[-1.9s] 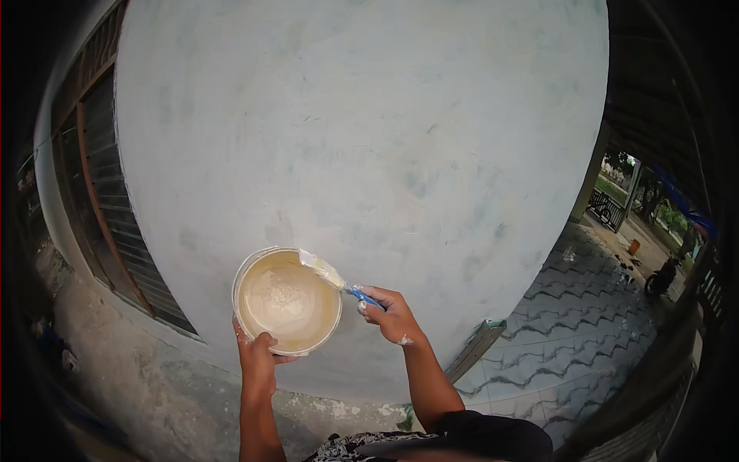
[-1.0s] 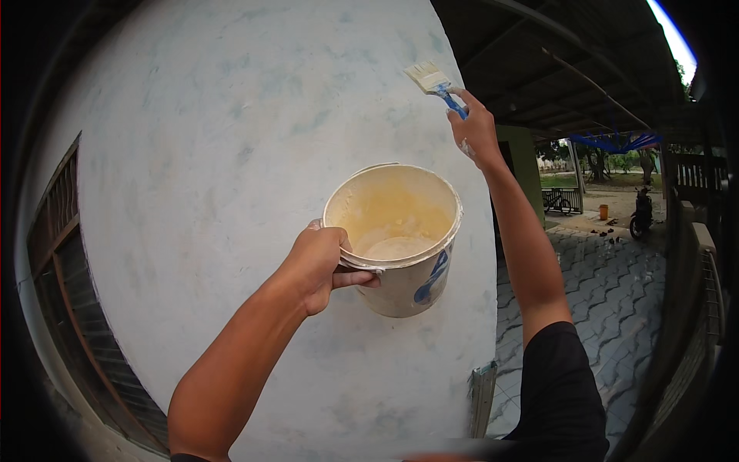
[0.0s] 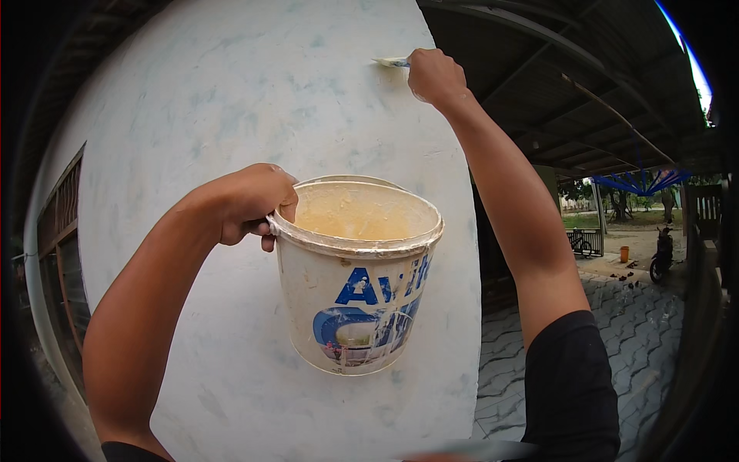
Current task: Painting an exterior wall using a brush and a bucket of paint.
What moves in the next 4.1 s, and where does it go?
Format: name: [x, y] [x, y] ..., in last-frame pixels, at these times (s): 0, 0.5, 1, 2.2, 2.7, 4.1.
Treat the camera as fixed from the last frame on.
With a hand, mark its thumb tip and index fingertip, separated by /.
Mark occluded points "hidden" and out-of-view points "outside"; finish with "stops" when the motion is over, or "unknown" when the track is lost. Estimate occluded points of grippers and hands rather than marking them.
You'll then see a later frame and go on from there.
white plastic paint bucket: [356, 273] [348, 282] [340, 290] [351, 291] [355, 294] [350, 296]
blue-handled paintbrush: [402, 62] [415, 59] [420, 96] [417, 133] [394, 83] [417, 135]
left hand: [281, 220]/[292, 220] [281, 226]/[296, 227] [275, 238]/[294, 235] [284, 234]/[300, 230] [295, 231]/[309, 230] [292, 234]/[305, 235]
right hand: [425, 78]/[419, 76] [445, 69]/[441, 66] [444, 107]/[441, 105] [438, 146]/[436, 143] [430, 92]/[422, 91] [457, 139]/[446, 140]

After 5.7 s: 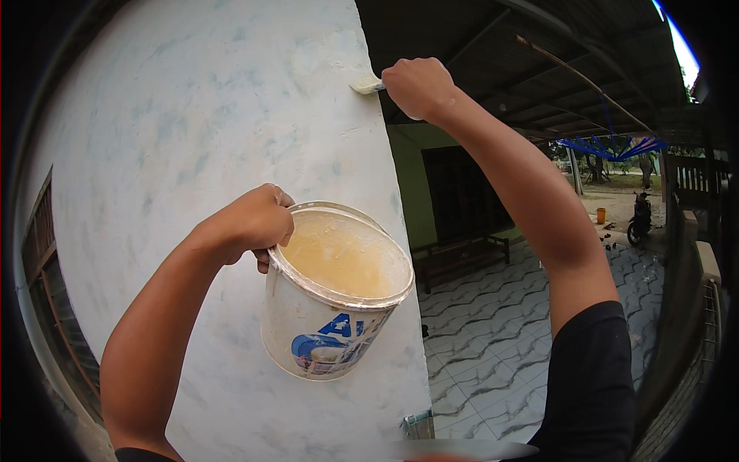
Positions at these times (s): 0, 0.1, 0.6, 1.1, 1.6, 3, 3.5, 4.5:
white plastic paint bucket: [334, 291] [334, 289] [336, 288] [318, 324] [319, 321] [298, 404] [290, 407] [318, 298]
blue-handled paintbrush: [375, 85] [378, 108] [362, 101] [343, 233] [345, 243] [318, 415] [314, 402] [371, 135]
left hand: [281, 238]/[292, 234] [281, 239]/[292, 232] [279, 244]/[292, 235] [267, 295]/[283, 281] [263, 293]/[275, 283] [248, 408]/[244, 373] [243, 408]/[237, 374] [262, 237]/[288, 223]
right hand: [416, 88]/[411, 90] [417, 100]/[412, 103] [396, 96]/[380, 93] [398, 223]/[389, 227] [399, 232]/[383, 226] [354, 411]/[350, 404] [357, 404]/[353, 398] [411, 149]/[414, 168]

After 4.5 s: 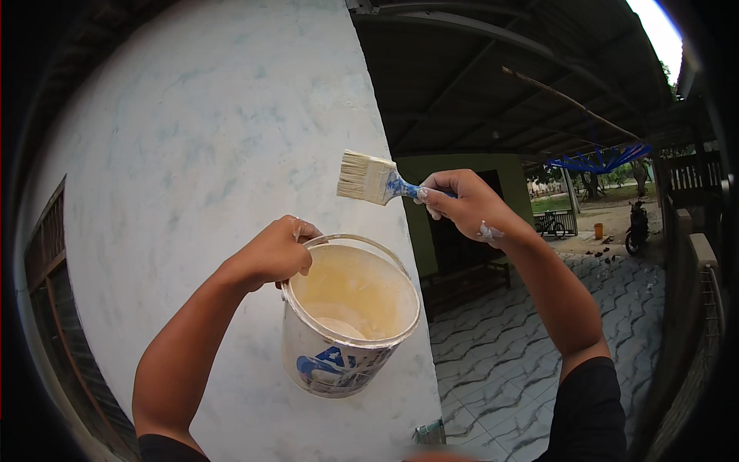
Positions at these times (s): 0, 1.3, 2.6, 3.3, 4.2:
white plastic paint bucket: [349, 318] [304, 265] [318, 259] [320, 258] [313, 257]
blue-handled paintbrush: [390, 184] [337, 92] [356, 105] [385, 154] [362, 122]
left hand: [302, 268]/[321, 256] [261, 209]/[273, 203] [292, 188]/[299, 188] [294, 195]/[299, 189] [278, 202]/[283, 192]
right hand: [422, 196]/[424, 210] [360, 102]/[356, 101] [377, 117]/[376, 120] [406, 162]/[404, 165] [393, 126]/[386, 126]

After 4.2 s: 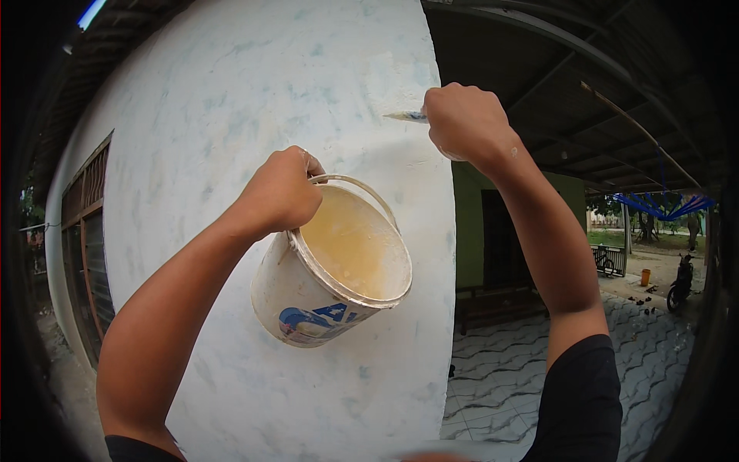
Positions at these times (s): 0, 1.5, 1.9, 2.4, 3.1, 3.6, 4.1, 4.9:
white plastic paint bucket: [331, 266] [226, 336] [268, 425] outside outside outside outside [250, 388]
blue-handled paintbrush: [413, 117] [390, 325] [407, 443] outside outside outside outside [315, 251]
left hand: [299, 198]/[310, 186] [187, 346]/[169, 319] [224, 423]/[210, 403] outside/[227, 456] outside outside outside/[231, 459] [217, 342]/[241, 322]
right hand: [449, 126]/[442, 125] [405, 359]/[403, 338] [407, 460]/[414, 446] outside outside outside outside [331, 293]/[337, 269]

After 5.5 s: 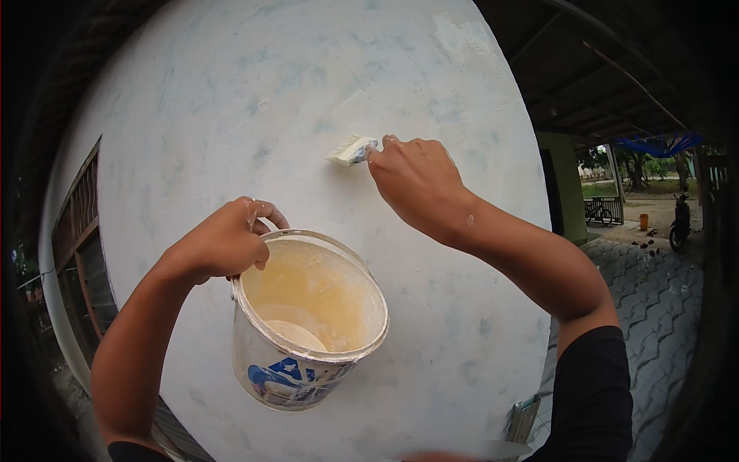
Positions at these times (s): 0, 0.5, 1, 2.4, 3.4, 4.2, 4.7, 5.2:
white plastic paint bucket: [307, 319] [302, 308] [293, 304] [276, 299] [304, 315] [296, 256] [258, 228] [265, 218]
blue-handled paintbrush: [360, 150] [353, 133] [358, 60] [380, 108] [395, 65] [424, 44] [421, 27] [470, 46]
left hand: [256, 264]/[280, 240] [247, 251]/[273, 225] [237, 245]/[263, 218] [234, 238]/[262, 214] [265, 242]/[285, 224] [245, 171]/[269, 153] [213, 149]/[234, 125] [222, 148]/[242, 121]
right hand: [391, 156]/[387, 151] [392, 145]/[394, 153] [391, 77]/[380, 66] [405, 134]/[407, 136] [426, 86]/[425, 86] [436, 64]/[436, 67] [441, 36]/[445, 40] [487, 43]/[493, 40]

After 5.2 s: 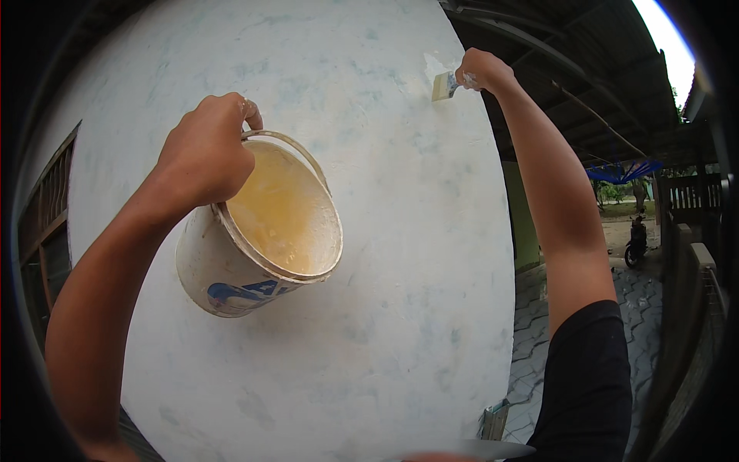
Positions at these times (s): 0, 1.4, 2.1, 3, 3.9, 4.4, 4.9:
white plastic paint bucket: [260, 229] [217, 285] [215, 286] [240, 254] [247, 222] [240, 213] [239, 211]
blue-handled paintbrush: [450, 82] [238, 308] [227, 321] [285, 229] [369, 69] [366, 48] [381, 73]
left hand: [225, 153]/[244, 130] [168, 247]/[178, 209] [173, 246]/[189, 210] [179, 220]/[191, 178] [187, 159]/[211, 128] [189, 152]/[207, 123] [210, 136]/[220, 115]
right hand: [467, 80]/[472, 77] [285, 316]/[285, 314] [260, 312]/[264, 314] [314, 238]/[341, 251] [378, 85]/[379, 77] [389, 68]/[385, 65] [409, 65]/[406, 68]

